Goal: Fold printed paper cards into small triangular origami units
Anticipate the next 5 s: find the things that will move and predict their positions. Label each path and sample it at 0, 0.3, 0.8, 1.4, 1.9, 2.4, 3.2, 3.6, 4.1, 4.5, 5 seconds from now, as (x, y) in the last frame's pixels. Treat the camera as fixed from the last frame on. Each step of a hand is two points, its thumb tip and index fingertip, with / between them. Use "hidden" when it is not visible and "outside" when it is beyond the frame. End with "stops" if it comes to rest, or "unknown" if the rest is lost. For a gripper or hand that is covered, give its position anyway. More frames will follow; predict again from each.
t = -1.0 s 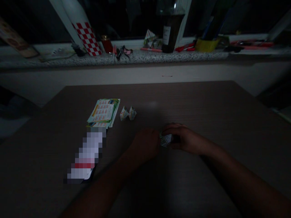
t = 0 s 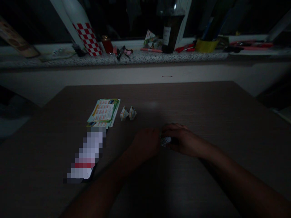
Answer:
folded printed paper card: (165, 141) (164, 140) (160, 137) (158, 136) (158, 135) (159, 135) (161, 135) (160, 133) (161, 137) (162, 141) (164, 140)
left hand: (159, 139)/(158, 138) (158, 137)/(157, 137) (158, 140)/(155, 133) (148, 133)/(152, 133) (151, 133)/(150, 135) (156, 137)/(152, 135) (163, 144)/(156, 135) (161, 138)/(158, 136) (159, 139)/(160, 140) (159, 142)/(161, 144) (161, 143)/(161, 146)
right hand: (169, 146)/(161, 140) (167, 145)/(158, 138) (164, 143)/(157, 136) (163, 142)/(157, 135) (163, 141)/(157, 132) (163, 141)/(157, 132) (168, 141)/(157, 130) (164, 137)/(161, 135) (166, 141)/(162, 138) (166, 144)/(163, 143) (167, 145)/(164, 146)

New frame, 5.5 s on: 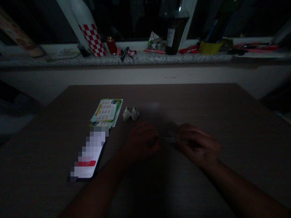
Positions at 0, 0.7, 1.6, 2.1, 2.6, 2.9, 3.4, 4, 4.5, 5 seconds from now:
folded printed paper card: (168, 139) (164, 139) (162, 139) (163, 138) (164, 138) (164, 138) (166, 135) (166, 131) (166, 137) (166, 136)
left hand: (157, 138)/(157, 140) (159, 143)/(165, 137) (164, 146)/(161, 135) (165, 140)/(162, 129) (164, 142)/(162, 130) (164, 138)/(163, 135) (162, 136)/(163, 138) (161, 134)/(162, 135) (165, 140)/(165, 141) (159, 135)/(157, 138)
right hand: (179, 140)/(178, 141) (168, 135)/(163, 134) (167, 145)/(162, 139) (166, 138)/(161, 133) (167, 140)/(161, 130) (166, 137)/(163, 133) (173, 132)/(171, 130) (173, 130)/(174, 134) (170, 141)/(167, 140) (171, 142)/(171, 145)

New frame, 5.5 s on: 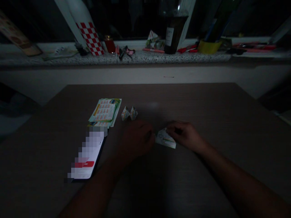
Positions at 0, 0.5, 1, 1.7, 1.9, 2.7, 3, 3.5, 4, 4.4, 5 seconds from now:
folded printed paper card: (165, 139) (162, 140) (160, 138) (160, 138) (161, 138) (163, 138) (162, 139) (160, 139) (161, 136) stops
left hand: (151, 134)/(152, 134) (157, 148)/(162, 139) (156, 141)/(156, 141) (157, 137)/(155, 138) (156, 137)/(154, 138) (163, 138)/(155, 136) (160, 139)/(152, 139) (146, 140)/(143, 142) (159, 140)/(157, 131) (162, 139)/(162, 135) (162, 134)/(160, 132)
right hand: (168, 131)/(168, 133) (166, 148)/(163, 141) (165, 140)/(162, 140) (162, 139)/(160, 135) (161, 140)/(160, 136) (168, 137)/(164, 135) (169, 138)/(164, 135) (169, 138)/(164, 134) (164, 141)/(160, 130) (165, 137)/(163, 134) (171, 134)/(168, 129)

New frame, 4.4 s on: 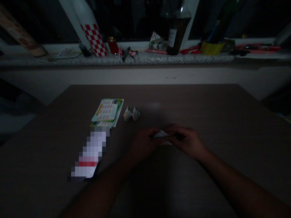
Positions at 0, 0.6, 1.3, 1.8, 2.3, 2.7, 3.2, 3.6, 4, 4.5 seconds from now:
left hand: (164, 140)/(163, 135) (164, 135)/(162, 132) (166, 139)/(163, 136) (165, 137)/(163, 134) (166, 138)/(163, 136) (166, 139)/(163, 135) (166, 137)/(161, 127) (168, 140)/(162, 129) (169, 143)/(166, 131) (167, 142)/(164, 131)
right hand: (166, 138)/(165, 135) (173, 135)/(170, 130) (172, 137)/(179, 147) (181, 130)/(180, 141) (172, 135)/(173, 140) (170, 136)/(175, 144) (170, 133)/(175, 145) (168, 141)/(169, 141) (167, 146)/(167, 145) (171, 147)/(170, 147)

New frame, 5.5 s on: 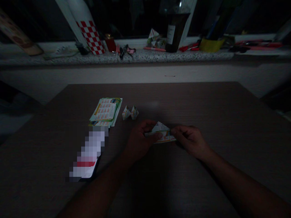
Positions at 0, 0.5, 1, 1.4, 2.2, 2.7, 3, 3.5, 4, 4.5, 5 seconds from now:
folded printed paper card: (162, 133) (166, 133) (167, 136) (171, 135) (173, 132) (172, 134) (172, 133) (171, 134) (170, 138) (171, 138) (173, 133)
left hand: (164, 135)/(158, 126) (163, 139)/(160, 125) (166, 143)/(164, 130) (159, 139)/(161, 124) (162, 133)/(162, 130) (166, 134)/(164, 135) (165, 134)/(164, 137) (162, 133)/(158, 146) (163, 137)/(157, 151) (167, 146)/(159, 153) (159, 135)/(159, 134)
right hand: (171, 131)/(171, 139) (169, 135)/(169, 138) (167, 141)/(168, 144) (170, 137)/(170, 139) (171, 134)/(170, 135) (170, 136)/(170, 137) (170, 136)/(168, 137) (169, 137)/(166, 136) (169, 141)/(165, 140) (170, 143)/(167, 142) (170, 136)/(169, 137)

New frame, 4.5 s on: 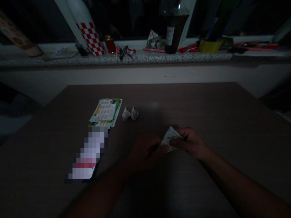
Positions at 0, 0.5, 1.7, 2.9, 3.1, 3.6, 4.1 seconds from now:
folded printed paper card: (170, 139) (172, 134) (165, 141) (167, 141) (167, 139) (166, 133) (165, 141)
left hand: (167, 147)/(159, 154) (159, 135)/(159, 135) (162, 144)/(163, 146) (154, 136)/(154, 137) (159, 136)/(154, 129) (160, 138)/(159, 139) (158, 144)/(159, 142)
right hand: (169, 143)/(167, 143) (170, 136)/(169, 137) (169, 146)/(167, 145) (171, 136)/(170, 138) (171, 132)/(171, 132) (172, 131)/(171, 128) (168, 152)/(165, 141)

